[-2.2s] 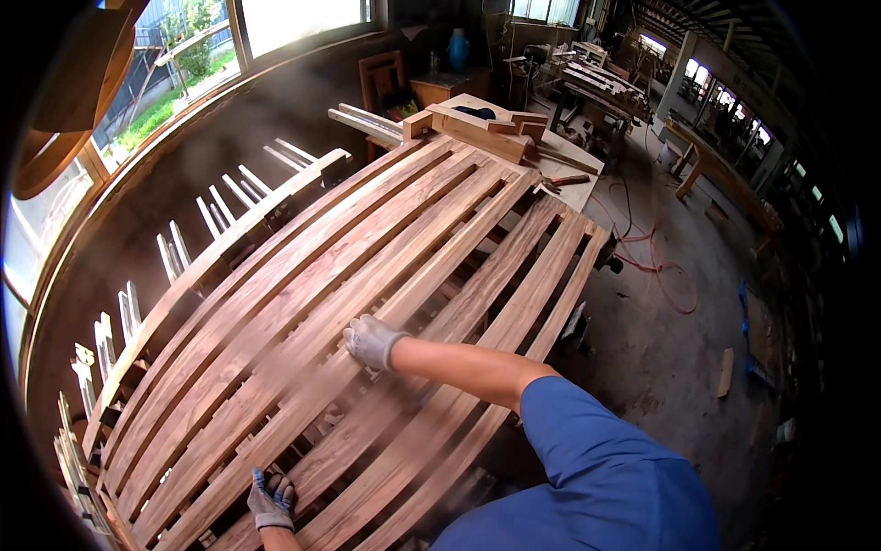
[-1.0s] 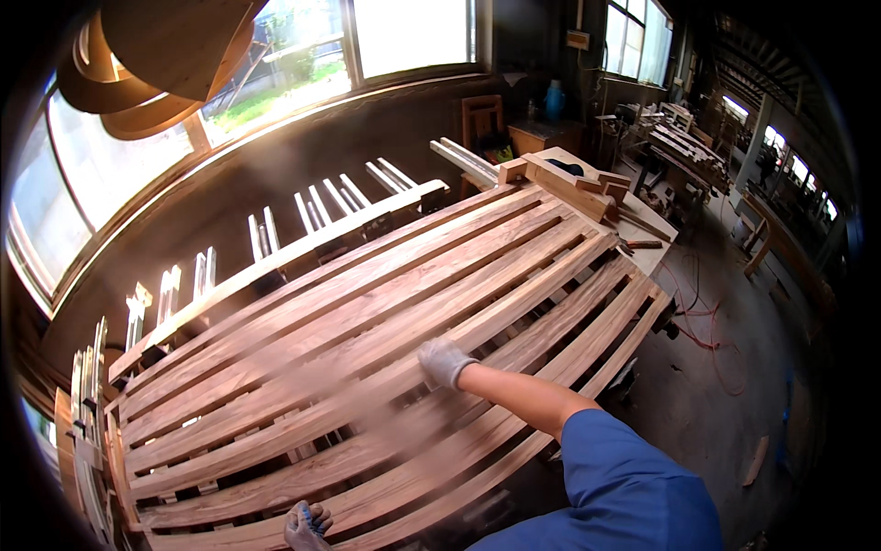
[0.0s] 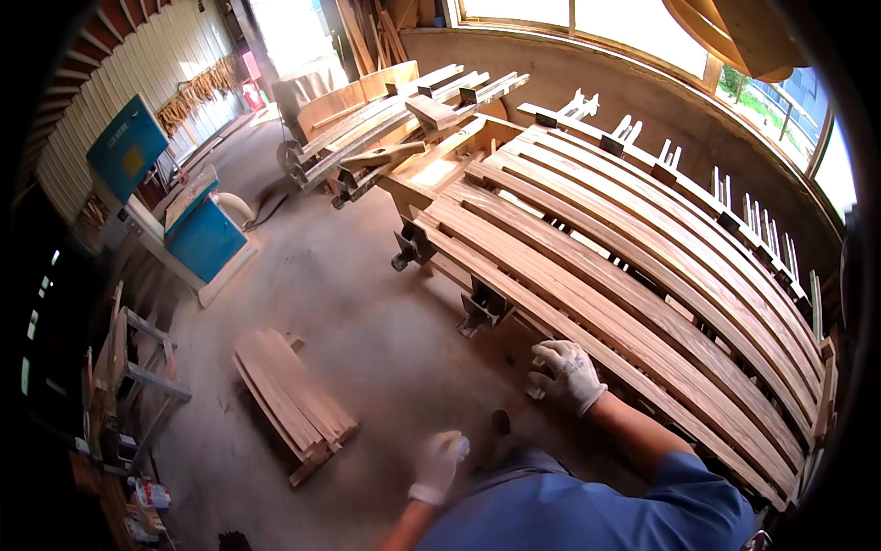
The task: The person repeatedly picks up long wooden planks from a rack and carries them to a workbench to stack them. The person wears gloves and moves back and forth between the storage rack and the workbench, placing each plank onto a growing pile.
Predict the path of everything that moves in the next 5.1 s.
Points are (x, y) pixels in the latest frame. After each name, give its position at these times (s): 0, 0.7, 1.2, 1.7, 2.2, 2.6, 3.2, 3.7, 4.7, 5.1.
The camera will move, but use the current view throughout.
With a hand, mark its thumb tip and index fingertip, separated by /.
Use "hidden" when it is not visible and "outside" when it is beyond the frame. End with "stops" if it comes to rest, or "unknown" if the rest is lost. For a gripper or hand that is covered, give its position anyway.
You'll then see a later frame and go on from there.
long wooden plank: (661, 275) (661, 275) (661, 275) (661, 275) (661, 275) (661, 275) (614, 299) (603, 283) (588, 253) (584, 246)
left hand: (461, 440)/(462, 436) (393, 351)/(393, 346) (357, 279)/(361, 278) (375, 251)/(379, 251) (413, 228)/(422, 231) (443, 206)/(449, 211) (467, 202)/(485, 183) stops
right hand: (536, 379)/(538, 352) (401, 328)/(410, 325) (402, 287)/(408, 299) (396, 289)/(404, 296) (406, 288)/(415, 295) (403, 271)/(408, 290) (516, 201)/(513, 219) (516, 196)/(515, 210) (497, 196)/(493, 209) (486, 205)/(492, 212)

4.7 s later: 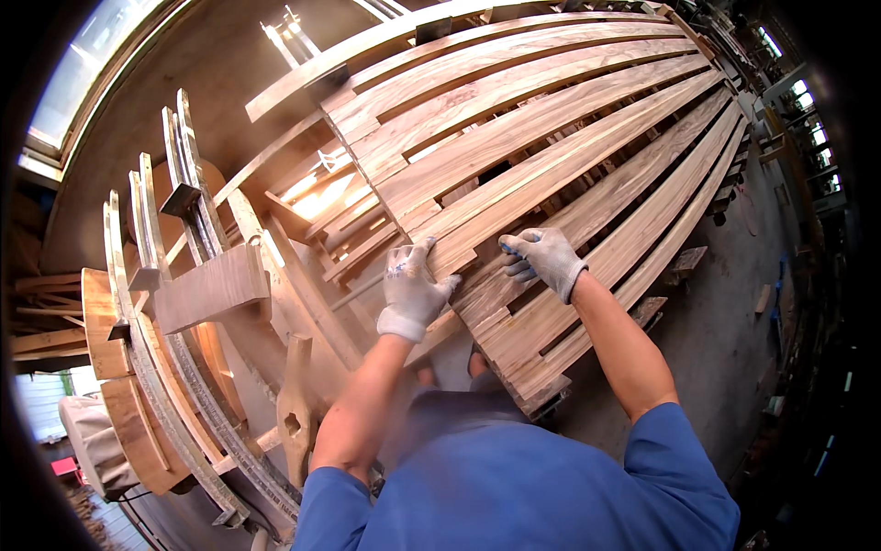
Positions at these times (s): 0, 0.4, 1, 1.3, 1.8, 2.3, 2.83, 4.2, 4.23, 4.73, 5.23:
long wooden plank: (578, 161) (576, 162) (576, 163) (578, 165) (683, 99) stops
left hand: (455, 278)/(431, 243) (448, 277)/(423, 246) (437, 265)/(419, 258) (445, 265)/(422, 255) (442, 278)/(415, 253) (474, 244)/(463, 215) (460, 224)/(436, 205) (725, 289)/(728, 283) (725, 287)/(727, 280) (737, 270)/(736, 264) (758, 243)/(757, 237)
right hand: (501, 239)/(507, 253) (493, 261)/(500, 255) (504, 232)/(506, 214) (512, 227)/(516, 210) (555, 277)/(563, 260) (528, 483)/(531, 481) (577, 453)/(570, 459) (646, 403)/(636, 410) (652, 400)/(642, 409) (733, 297)/(727, 302) (711, 330)/(709, 336)

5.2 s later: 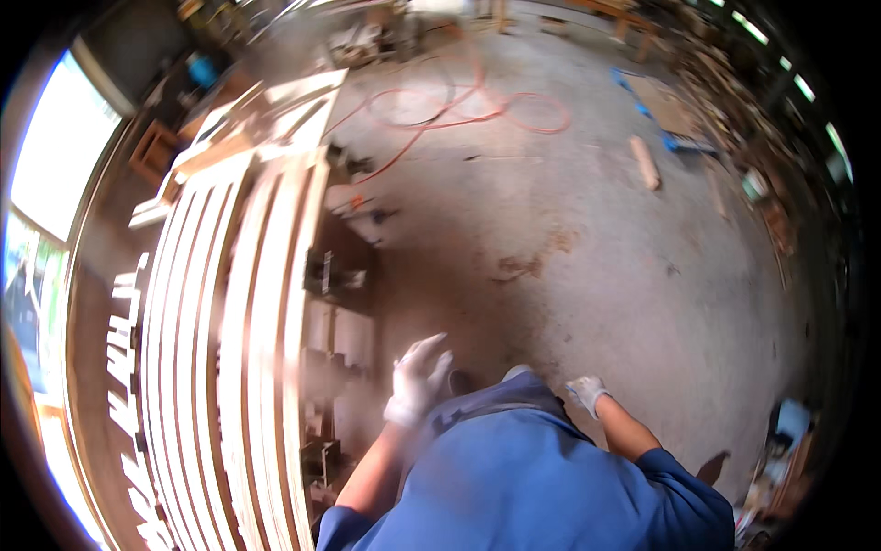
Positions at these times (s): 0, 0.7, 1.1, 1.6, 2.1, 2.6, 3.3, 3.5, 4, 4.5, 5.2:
long wooden plank: (207, 351) (207, 351) (207, 351) (207, 351) (233, 320) (234, 317) (210, 302) (209, 303) (217, 308) (224, 313) (234, 321)
claw hammer with orange wooden handle: hidden (290, 133) (290, 133) (290, 133) (295, 134) (294, 133) (245, 138) (246, 146) (246, 152) (261, 133) (294, 122)
left hand: (449, 358)/(443, 340) (386, 259)/(372, 255) (277, 237)/(263, 237) (264, 241)/(250, 246) (251, 246)/(230, 241) (248, 243)/(233, 238) (218, 230)/(203, 223) (215, 231)/(201, 222) (223, 232)/(210, 225) (232, 236)/(221, 229) (249, 244)/(238, 242)
right hand: (563, 386)/(567, 392) (487, 226)/(494, 228) (385, 170)/(388, 172) (342, 158)/(347, 158) (295, 161)/(289, 151) (292, 159)/(290, 152) (247, 124)/(244, 129) (263, 144)/(257, 147) (268, 155)/(262, 156) (268, 114)/(266, 123) (307, 101)/(303, 107)

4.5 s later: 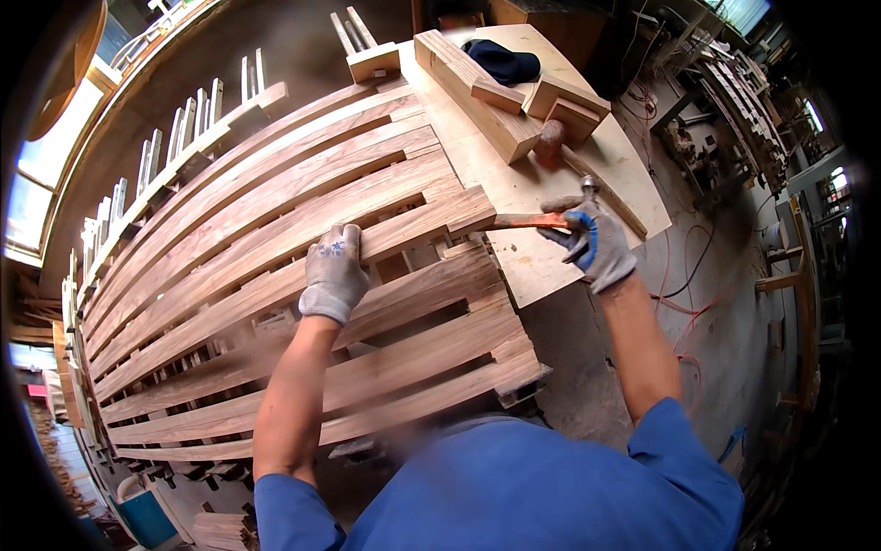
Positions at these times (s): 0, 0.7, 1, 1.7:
claw hammer with orange wooden handle: (540, 220) (584, 235) stops
left hand: (360, 261)/(357, 236) (373, 272)/(366, 252) (367, 280)/(359, 254) (372, 278)/(361, 245)
right hand: (580, 200)/(563, 206) (623, 238)/(613, 230) (623, 244)/(613, 234) (621, 243)/(611, 237)

